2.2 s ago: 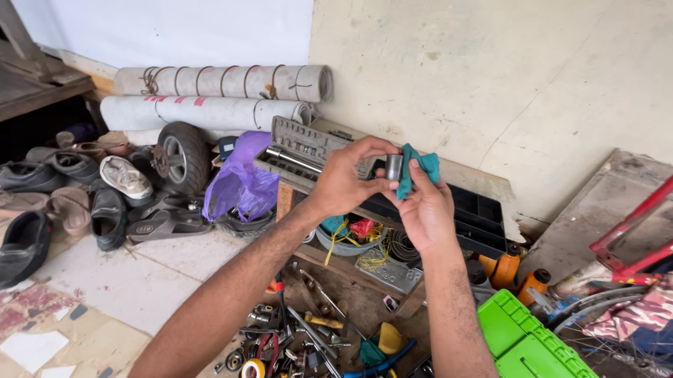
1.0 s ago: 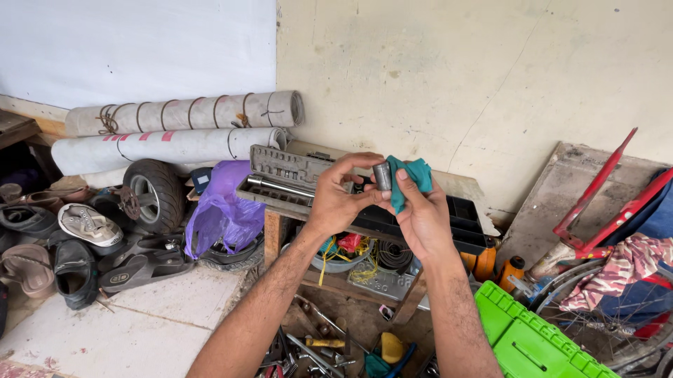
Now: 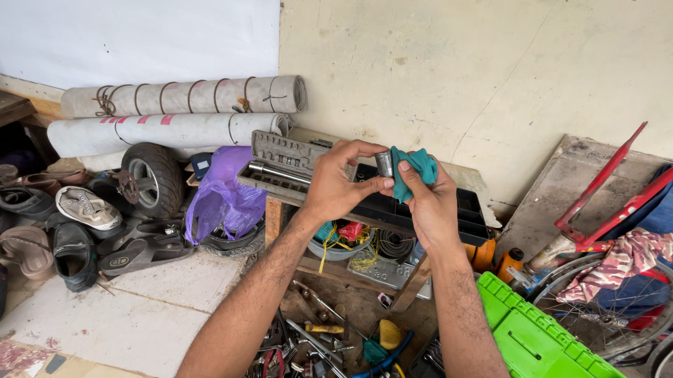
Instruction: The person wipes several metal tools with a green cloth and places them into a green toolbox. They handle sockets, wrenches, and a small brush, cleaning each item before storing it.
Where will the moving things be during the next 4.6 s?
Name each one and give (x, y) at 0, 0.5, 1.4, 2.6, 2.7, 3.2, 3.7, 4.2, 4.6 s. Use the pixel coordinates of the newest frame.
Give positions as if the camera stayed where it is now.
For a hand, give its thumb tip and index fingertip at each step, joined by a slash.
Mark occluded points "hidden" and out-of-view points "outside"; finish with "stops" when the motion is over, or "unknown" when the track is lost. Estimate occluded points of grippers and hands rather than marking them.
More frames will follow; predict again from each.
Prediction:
green cloth: (413, 170) (400, 172) (410, 178) (411, 186) (407, 185) (403, 186) (414, 185) (398, 184) (407, 184)
left hand: (390, 184)/(383, 152) (370, 152)/(366, 159) (384, 163)/(371, 149) (390, 174)/(387, 153) (387, 166)/(383, 148) (387, 163)/(376, 141) (388, 171)/(380, 144) (381, 165)/(366, 147) (387, 172)/(373, 138)
right hand: (406, 163)/(401, 161) (388, 168)/(394, 158) (396, 174)/(404, 162) (401, 179)/(410, 166) (395, 178)/(399, 166) (400, 184)/(411, 170) (409, 178)/(420, 163) (384, 182)/(401, 165) (392, 177)/(402, 164)

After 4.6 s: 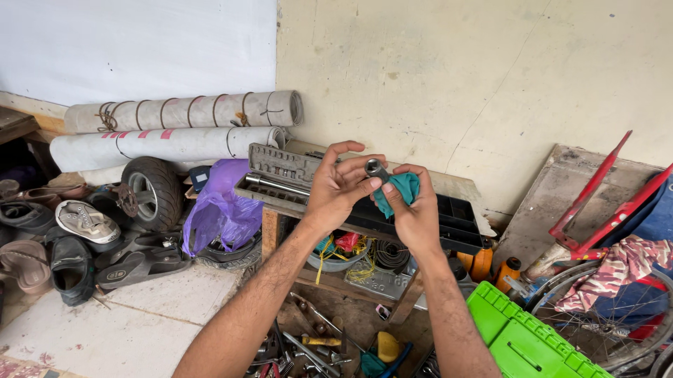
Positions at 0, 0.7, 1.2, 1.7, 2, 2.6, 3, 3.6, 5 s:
chrome socket: (375, 170) (366, 172) (371, 183) (355, 175) (359, 168) (344, 181) (315, 184) (303, 193) (309, 201)
green cloth: (399, 191) (391, 188) (394, 187) (402, 190) (403, 184) (388, 194) (360, 203) (327, 196) (319, 216)
left hand: (378, 179)/(364, 148) (359, 181)/(372, 151) (359, 182)/(383, 164) (377, 181)/(372, 167) (381, 186)/(376, 163) (361, 198)/(362, 173) (318, 196)/(322, 174) (291, 198)/(295, 182) (298, 201)/(294, 188)
right hand: (384, 185)/(393, 172) (378, 187)/(384, 173) (379, 180)/(378, 186) (394, 187)/(392, 173) (389, 189)/(389, 168) (374, 192)/(370, 177) (347, 206)/(344, 194) (317, 205)/(317, 196) (313, 223)/(312, 211)

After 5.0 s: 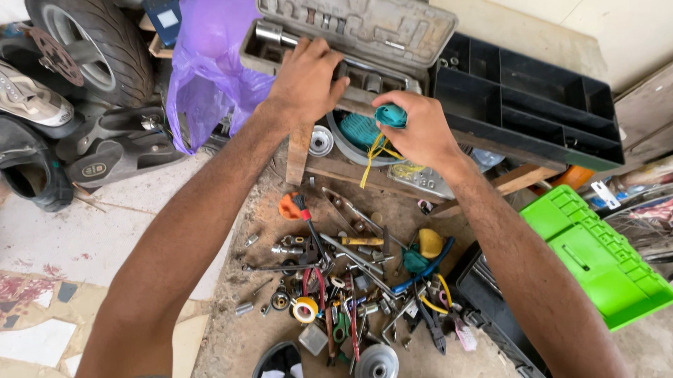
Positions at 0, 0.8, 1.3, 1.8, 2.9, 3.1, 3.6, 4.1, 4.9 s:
chrome socket: (341, 70) (351, 79) stops
green cloth: (390, 116) (389, 225) (398, 250) (400, 264) (400, 264) (400, 264) (400, 264) (405, 263) (423, 262)
green cloth: (414, 260) (414, 260) (414, 260) (414, 260) (431, 252) (436, 246) (440, 264) (420, 252) (420, 252)
left hand: (345, 82)/(338, 55) (352, 226)/(352, 220) (353, 239)/(353, 235) (349, 254)/(358, 246) (379, 282)/(387, 277) (381, 277)/(382, 274) (380, 281)/(388, 257) (391, 266)/(392, 256) (383, 279)/(387, 267)
right hand: (378, 125)/(376, 105) (393, 233)/(386, 220) (400, 260)/(403, 246) (422, 258)/(416, 245) (437, 254)/(440, 252) (450, 247)/(447, 246) (445, 254)/(450, 246) (410, 275)/(417, 245) (426, 264)/(426, 261)

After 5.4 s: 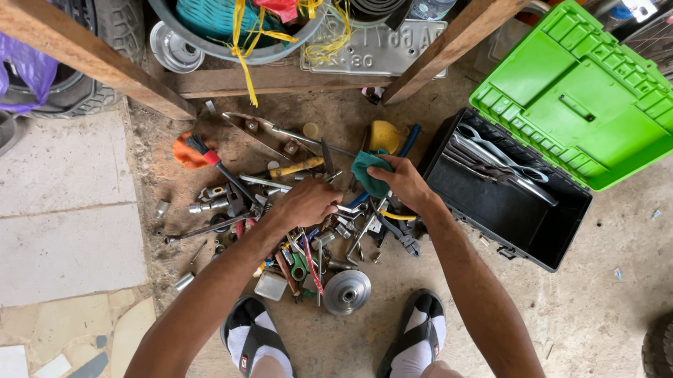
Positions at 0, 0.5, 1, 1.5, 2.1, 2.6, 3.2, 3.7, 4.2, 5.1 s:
green cloth: (371, 172) (371, 161) (382, 158) (411, 180) outside hidden hidden hidden hidden hidden
offset ring wrench: (330, 181) (333, 182) (350, 173) (393, 200) outside hidden hidden hidden hidden hidden
left hand: (336, 211)/(333, 204) (344, 186)/(341, 181) (367, 178)/(361, 174) (405, 204)/(399, 193) outside unknown
right hand: (368, 170)/(366, 165) (381, 147)/(371, 154) (394, 154)/(386, 139) (435, 186)/(436, 174) outside unknown

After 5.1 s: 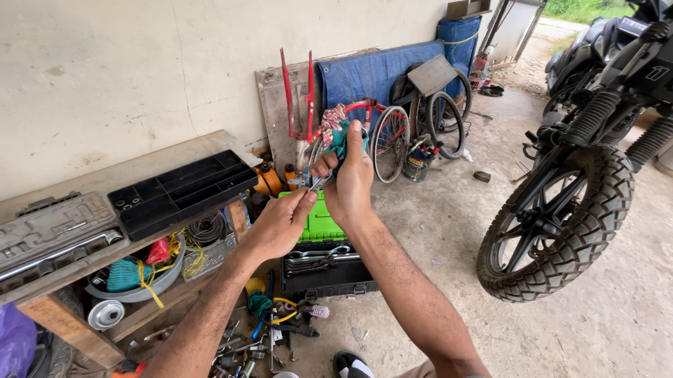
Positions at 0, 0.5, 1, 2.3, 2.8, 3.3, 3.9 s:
green cloth: (343, 142) (313, 153) (271, 197) (325, 134) (282, 155) (277, 152) (282, 166)
offset ring wrench: (313, 187) (301, 198) (289, 222) (264, 169) (217, 196) (186, 188) (196, 190)
left hand: (314, 194)/(309, 209) (314, 200)/(310, 217) (263, 157)/(295, 175) (227, 184)/(226, 174) (267, 179)/(250, 196) (231, 166)/(214, 187) (264, 182)/(236, 183)
right hand: (359, 126)/(342, 156) (314, 141)/(305, 173) (258, 195)/(263, 203) (318, 131)/(318, 149) (274, 160)/(273, 162) (280, 165)/(275, 155) (286, 164)/(274, 161)

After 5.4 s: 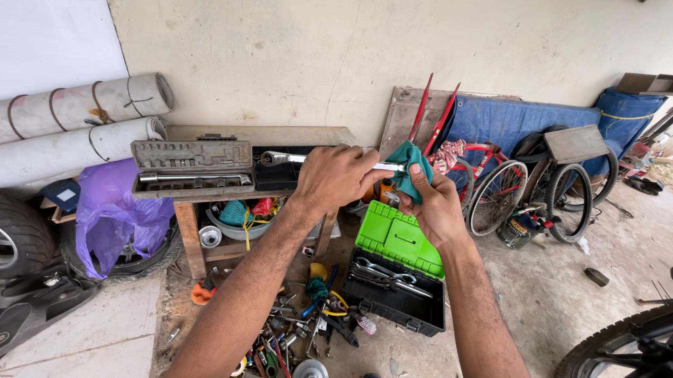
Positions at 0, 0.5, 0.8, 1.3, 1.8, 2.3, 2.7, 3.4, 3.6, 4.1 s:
green cloth: (409, 168) (429, 173) (449, 165) (429, 168) (436, 170) (432, 153) (410, 158) (440, 160) (442, 159) (434, 162)
offset ring wrench: (334, 162) (348, 170) (382, 171) (371, 219) (378, 217) (376, 211) (367, 208) (377, 199) (373, 200) (368, 196)
left hand: (390, 177)/(366, 164) (400, 180)/(374, 174) (402, 168)/(388, 185) (403, 183)/(385, 210) (408, 186)/(385, 213) (393, 159)/(387, 200) (380, 152)/(382, 199) (394, 176)/(404, 195) (388, 165)/(403, 196) (374, 162)/(388, 187)
right hand: (417, 164)/(403, 176) (430, 164)/(421, 173) (469, 149)/(442, 156) (420, 164)/(426, 160) (439, 154)/(433, 183) (452, 154)/(414, 153) (398, 159)/(389, 171) (437, 163)/(421, 162) (451, 161)/(439, 157) (435, 158)/(446, 153)

